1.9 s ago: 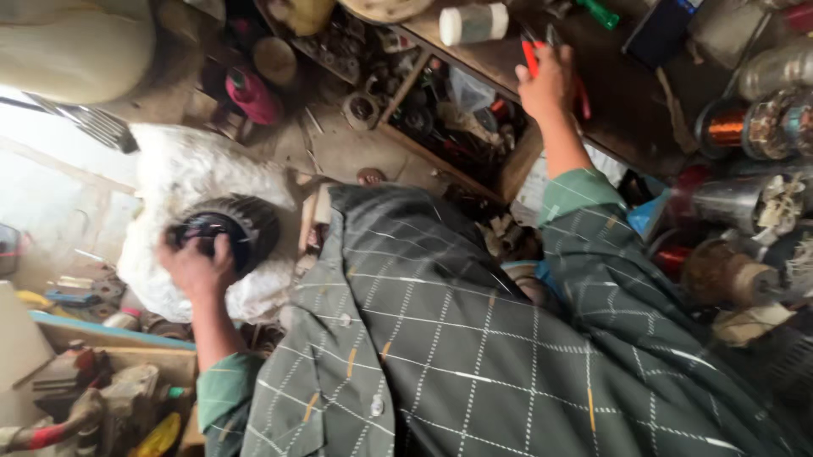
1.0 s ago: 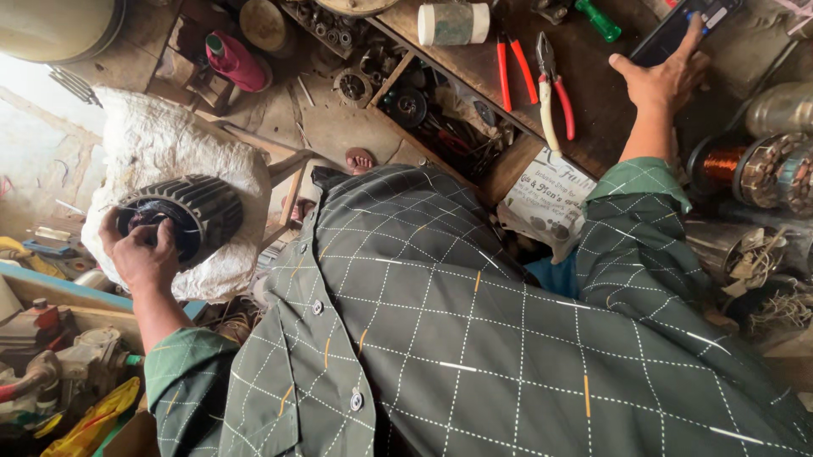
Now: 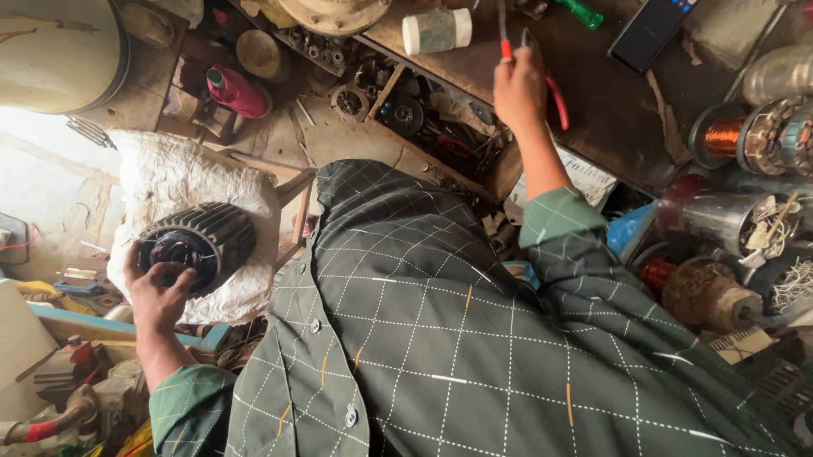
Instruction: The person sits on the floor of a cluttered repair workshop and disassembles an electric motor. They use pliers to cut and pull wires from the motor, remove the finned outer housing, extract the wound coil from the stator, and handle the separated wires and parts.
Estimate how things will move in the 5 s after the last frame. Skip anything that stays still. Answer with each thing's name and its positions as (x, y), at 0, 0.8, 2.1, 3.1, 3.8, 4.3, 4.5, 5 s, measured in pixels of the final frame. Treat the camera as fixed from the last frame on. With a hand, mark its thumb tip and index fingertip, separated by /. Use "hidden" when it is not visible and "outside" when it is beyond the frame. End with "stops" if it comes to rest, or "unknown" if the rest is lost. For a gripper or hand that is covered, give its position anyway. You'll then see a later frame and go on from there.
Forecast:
finned electric motor housing with windings: (197, 249) (278, 190) (272, 172) (263, 185) (256, 196) (270, 190) (269, 186) (266, 173)
orange-red handled cutting pliers: (506, 46) (347, 191) (357, 127) (381, 138) (330, 128) (372, 109) (368, 118) (337, 134)
left hand: (193, 273)/(181, 264) (294, 220)/(270, 206) (286, 199)/(265, 197) (295, 224)/(258, 237) (318, 206)/(249, 209) (311, 206)/(260, 201) (313, 200)/(277, 197) (270, 179)/(252, 175)
right hand: (502, 53)/(510, 55) (326, 206)/(317, 203) (323, 176)/(331, 159) (334, 171)/(324, 163) (274, 171)/(253, 127) (324, 145)/(319, 135) (317, 153)/(322, 149) (299, 169)/(297, 168)

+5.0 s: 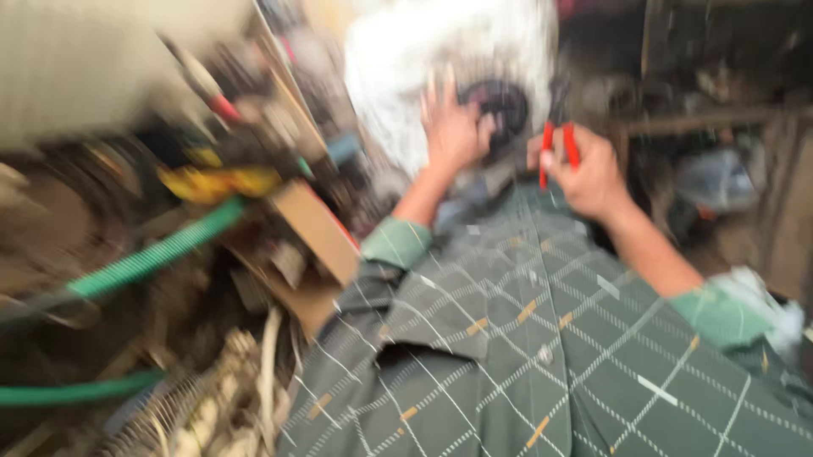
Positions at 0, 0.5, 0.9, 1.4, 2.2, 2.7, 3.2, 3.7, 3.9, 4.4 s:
finned electric motor housing with windings: (493, 114) (470, 99) (468, 100) (480, 105) (488, 101) (480, 111) (477, 113) stops
orange-red handled cutting pliers: (558, 137) (525, 127) (516, 132) (503, 154) (503, 161) (494, 165) (502, 158) (504, 158) (508, 160) (502, 166)
left hand: (492, 122)/(481, 103) (472, 97)/(462, 96) (472, 122)/(459, 84) (476, 145)/(467, 116) (486, 148)/(472, 120) (475, 150)/(460, 128) (473, 149)/(458, 122) (474, 151)/(461, 123) (473, 152)/(461, 124) (472, 152)/(459, 130)
right hand: (548, 158)/(545, 154) (522, 145)/(521, 144) (513, 154)/(510, 149) (513, 191)/(494, 160) (518, 166)/(514, 191) (504, 169)/(490, 191) (508, 157)/(508, 184) (511, 159)/(510, 186) (505, 157)/(512, 182) (505, 161)/(516, 191)

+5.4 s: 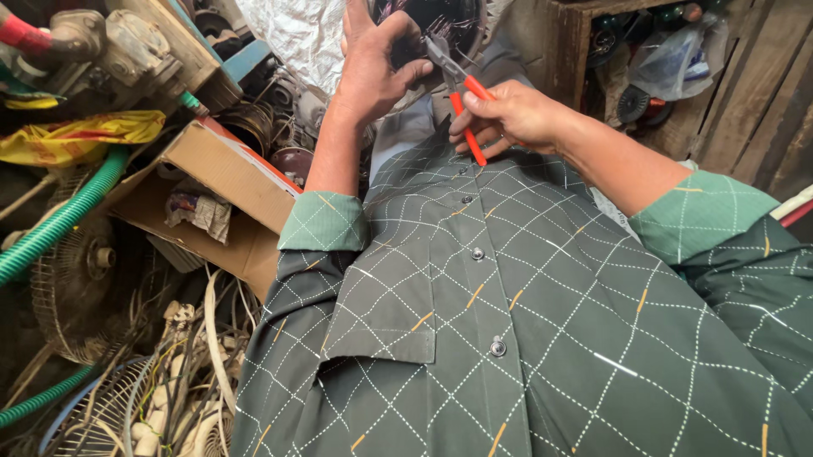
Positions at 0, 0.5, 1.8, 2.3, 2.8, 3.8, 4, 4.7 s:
finned electric motor housing with windings: (432, 28) (401, 18) (377, 6) (379, 12) (397, 7) outside outside outside
orange-red handled cutting pliers: (461, 93) (428, 90) outside outside (782, 177) outside outside (553, 13)
left hand: (428, 69)/(408, 39) (398, 76)/(372, 45) (355, 43)/(337, 23) (344, 33)/(346, 12) (385, 46)/outside (445, 37)/outside (454, 23)/outside (443, 5)/outside
right hand: (468, 96)/(458, 130) (419, 110)/(429, 129) outside outside (774, 132)/(792, 118) outside outside (543, 39)/(544, 13)

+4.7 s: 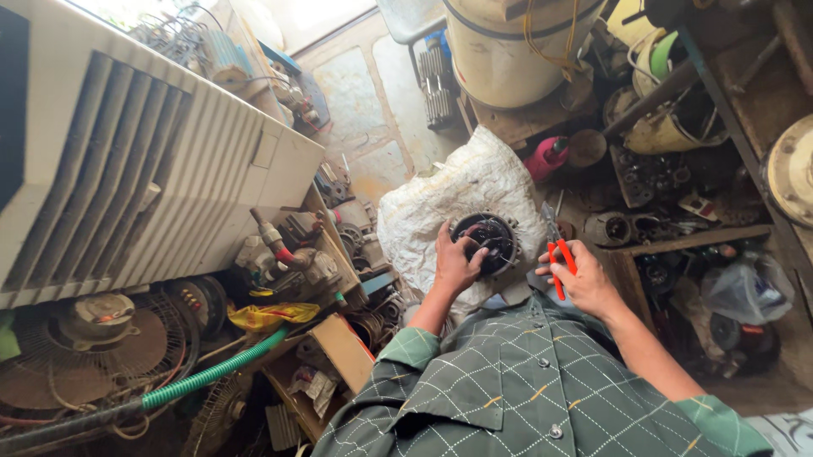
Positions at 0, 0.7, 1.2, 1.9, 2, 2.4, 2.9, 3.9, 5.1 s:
finned electric motor housing with windings: (485, 244) (485, 250) (487, 247) (496, 263) (496, 260) (494, 257) (497, 265) (504, 258) (503, 269)
orange-red handled cutting pliers: (556, 249) (524, 291) (519, 292) (519, 287) (520, 290) (521, 288) (519, 281) (527, 280) (524, 276)
left hand: (486, 249)/(476, 246) (477, 259)/(476, 256) (479, 259)/(480, 257) (477, 260)/(475, 259) (478, 260)/(474, 264) (481, 260)/(476, 261) (479, 263)/(473, 263) (501, 280)/(484, 253) (496, 284)/(478, 278)
right hand: (554, 263)/(551, 249) (527, 307)/(519, 300) (519, 305)/(512, 300) (517, 295)/(527, 308) (519, 295)/(521, 307) (519, 293)/(519, 304) (518, 288)/(533, 301) (524, 288)/(520, 298) (520, 282)/(527, 290)

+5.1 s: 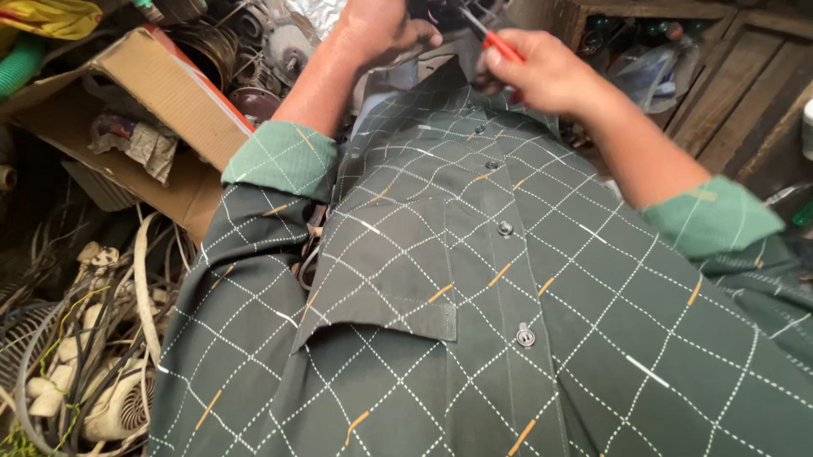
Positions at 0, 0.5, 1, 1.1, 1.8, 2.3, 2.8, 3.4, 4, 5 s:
finned electric motor housing with windings: (451, 13) (445, 11) (448, 10) (450, 10) (454, 4) (448, 1) outside outside outside outside
orange-red handled cutting pliers: (493, 43) (487, 45) (489, 51) (486, 49) (493, 45) (492, 42) (496, 35) (479, 45) (464, 36) hidden
left hand: (436, 36)/(410, 18) (436, 36)/(412, 2) (437, 38)/(415, 1) (439, 39)/outside (443, 33)/outside (438, 28)/outside unknown
right hand: (486, 54)/(487, 65) (482, 50)/(482, 76) (487, 59)/(473, 79) (485, 56)/(471, 78) (488, 49)/(484, 78) (485, 47)/(475, 69) (479, 45)/(494, 61) (466, 49)/(477, 75) (445, 38)/(453, 65) unknown

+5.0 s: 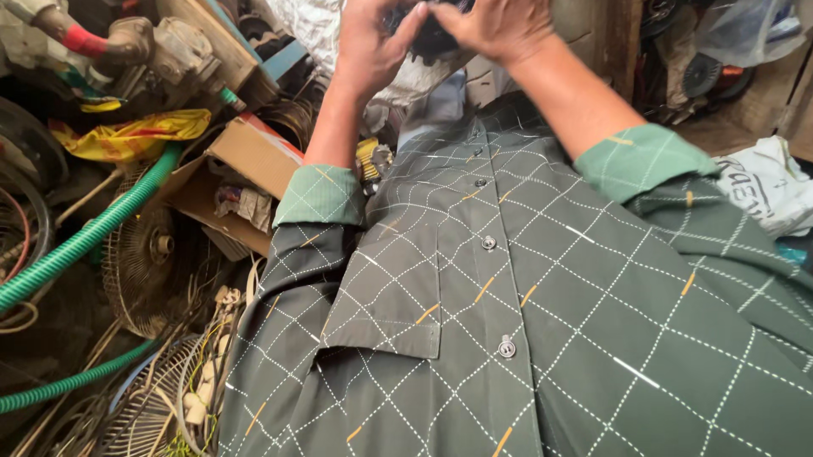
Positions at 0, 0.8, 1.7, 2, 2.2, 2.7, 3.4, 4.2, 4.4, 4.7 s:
finned electric motor housing with windings: (429, 25) (433, 23) (438, 0) (426, 2) (420, 5) outside outside outside outside outside
orange-red handled cutting pliers: hidden hidden (585, 18) (710, 73) outside outside hidden hidden hidden hidden
left hand: (425, 11)/outside (412, 70)/(408, 45) (416, 61)/(422, 17) (401, 51)/(412, 13) (385, 47)/(395, 20) (374, 40)/(376, 39) (438, 64)/outside (443, 46)/outside (442, 48)/outside (433, 39)/outside

